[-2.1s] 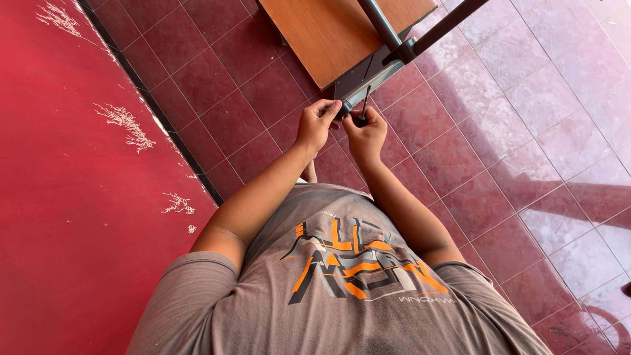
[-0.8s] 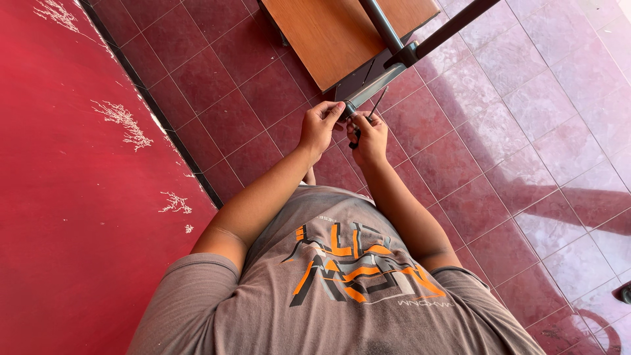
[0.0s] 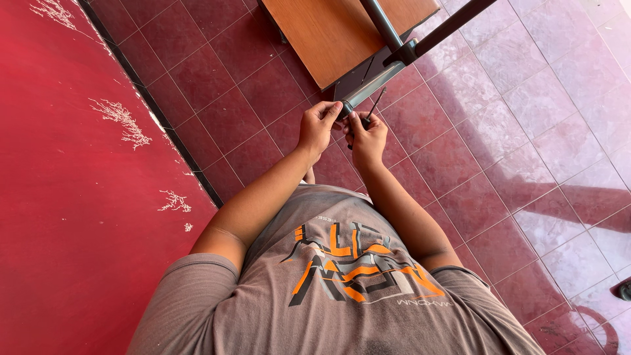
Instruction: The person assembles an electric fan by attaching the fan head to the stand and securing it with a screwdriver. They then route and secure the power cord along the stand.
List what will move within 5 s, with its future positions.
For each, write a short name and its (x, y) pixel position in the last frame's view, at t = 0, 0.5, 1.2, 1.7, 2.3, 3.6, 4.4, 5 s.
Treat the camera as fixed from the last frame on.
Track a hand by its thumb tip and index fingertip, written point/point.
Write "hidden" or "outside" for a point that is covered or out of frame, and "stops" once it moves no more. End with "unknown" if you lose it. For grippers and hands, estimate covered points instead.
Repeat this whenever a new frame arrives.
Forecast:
left hand: (338, 103)/(344, 108) (338, 103)/(345, 107) (337, 105)/(343, 109) (336, 106)/(342, 106) (355, 127)/(354, 125) (341, 118)/(341, 96) stops
right hand: (353, 112)/(351, 116) (353, 111)/(351, 116) (352, 112)/(348, 118) (353, 111)/(347, 118) (359, 128)/(354, 137) (351, 115)/(350, 115) stops

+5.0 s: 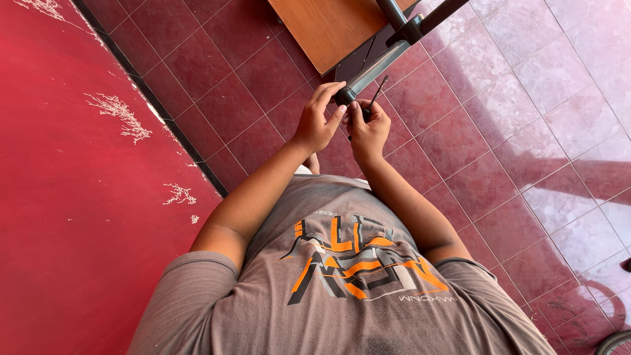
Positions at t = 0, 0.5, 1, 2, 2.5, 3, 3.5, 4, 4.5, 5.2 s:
black-handled screwdriver: (369, 108) (368, 107) (366, 105) (363, 100) (361, 126) (377, 129) (375, 115) (372, 103) (368, 106) (384, 102)
black pedestal fan with cross base: (409, 31) (411, 32) (410, 32) (412, 31) (413, 33) (413, 33) (413, 33) (416, 32) (414, 32) (424, 29)
left hand: (344, 105)/(343, 83) (343, 105)/(343, 83) (342, 106)/(342, 84) (343, 105)/(343, 82) (347, 122)/(348, 123) (354, 125)/(357, 130) (336, 108)/(331, 96) (346, 99)/(349, 81) (343, 107)/(345, 82) (353, 103)/(349, 83)
right hand: (354, 103)/(352, 103) (352, 102)/(351, 103) (354, 99)/(349, 103) (354, 98)/(349, 105) (351, 134)/(353, 135) (362, 133)/(363, 130) (357, 116)/(358, 114) (355, 104)/(355, 101) (355, 104)/(354, 103) (366, 102)/(369, 97)

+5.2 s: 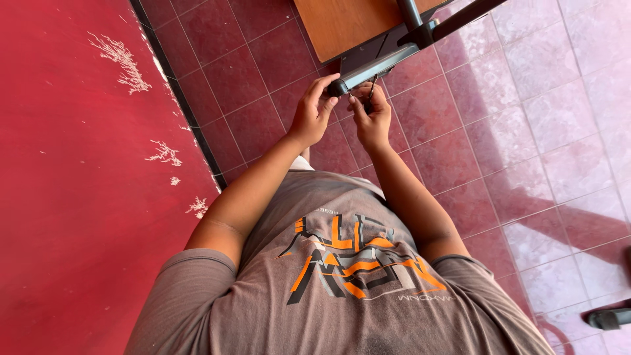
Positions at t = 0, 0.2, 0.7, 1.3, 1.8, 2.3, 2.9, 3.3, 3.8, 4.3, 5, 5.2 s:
black-handled screwdriver: (369, 102) (382, 97) (375, 76) (381, 99) (368, 99) stops
left hand: (336, 95)/(337, 74) (337, 90)/(337, 68) (344, 92)/(337, 66) (350, 93)/(339, 74) (343, 86)/(348, 71) (341, 86)/(347, 71) (342, 94)/(342, 76) (342, 94)/(338, 94) (342, 96)/(344, 102) (342, 95)/(346, 99) (343, 97)/(336, 72) (341, 101)/(338, 70)
right hand: (351, 98)/(355, 93) (368, 88)/(370, 86) (359, 63)/(360, 64) (365, 99)/(368, 98) (352, 97)/(352, 93) stops

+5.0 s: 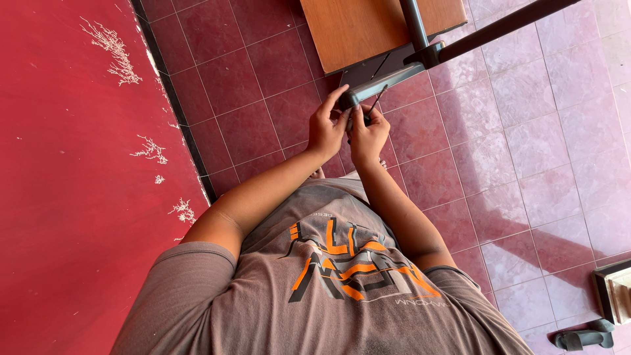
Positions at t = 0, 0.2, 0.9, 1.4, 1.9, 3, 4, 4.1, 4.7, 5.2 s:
black-handled screwdriver: (369, 114) (370, 114) (370, 109) (366, 117) (360, 119) (362, 130) stops
black pedestal fan with cross base: (427, 56) (428, 55) (429, 50) (434, 42) (430, 35) (434, 43) stops
left hand: (348, 110)/(344, 86) (347, 114)/(348, 84) (354, 103)/(352, 86) (353, 104)/(352, 87) (353, 107)/(362, 86) (347, 115)/(368, 90) stops
right hand: (357, 105)/(352, 108) (356, 107)/(354, 108) (358, 106)/(359, 105) (358, 109)/(353, 109) (359, 110)/(350, 113) (361, 134)/(359, 127) (357, 136)/(353, 127) stops

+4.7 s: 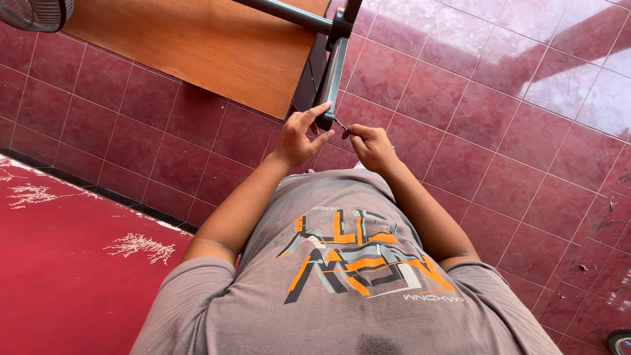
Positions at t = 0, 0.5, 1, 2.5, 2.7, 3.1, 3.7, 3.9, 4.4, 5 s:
right hand: (354, 137)/(344, 137) (353, 137)/(343, 137) (355, 130)/(354, 125) (360, 138)/(368, 133) (360, 138)/(369, 135) (361, 138)/(365, 132) (357, 133)/(355, 124) (359, 133)/(362, 117) (361, 135)/(366, 131) (359, 136)/(364, 131)

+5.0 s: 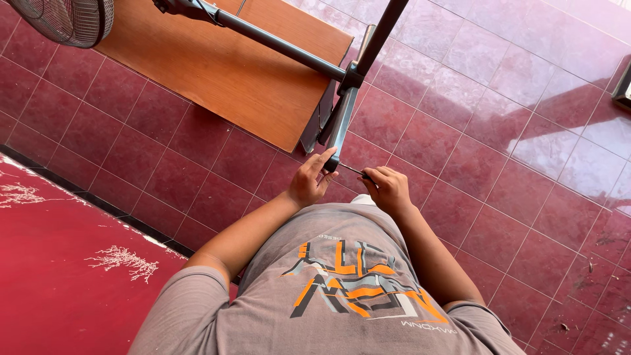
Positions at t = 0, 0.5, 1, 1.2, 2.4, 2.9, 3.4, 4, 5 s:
black-handled screwdriver: (361, 174) (363, 169) (360, 175) (364, 172) (359, 177) (353, 181) (355, 177) (353, 180) (346, 186)
left hand: (337, 173)/(333, 147) (338, 172)/(335, 146) (334, 175)/(332, 149) (340, 158)/(329, 148) (345, 146)/(335, 164) (344, 146)/(332, 164) (343, 150)/(329, 160) (341, 151)/(328, 162) (339, 155)/(326, 163)
right hand: (361, 179)/(366, 175) (362, 173)/(369, 170) (358, 179)/(361, 181) (360, 176)/(368, 172) (357, 178)/(365, 180) (347, 181)/(354, 185) (349, 176)/(357, 181) (345, 178)/(357, 186) (340, 181)/(347, 198)

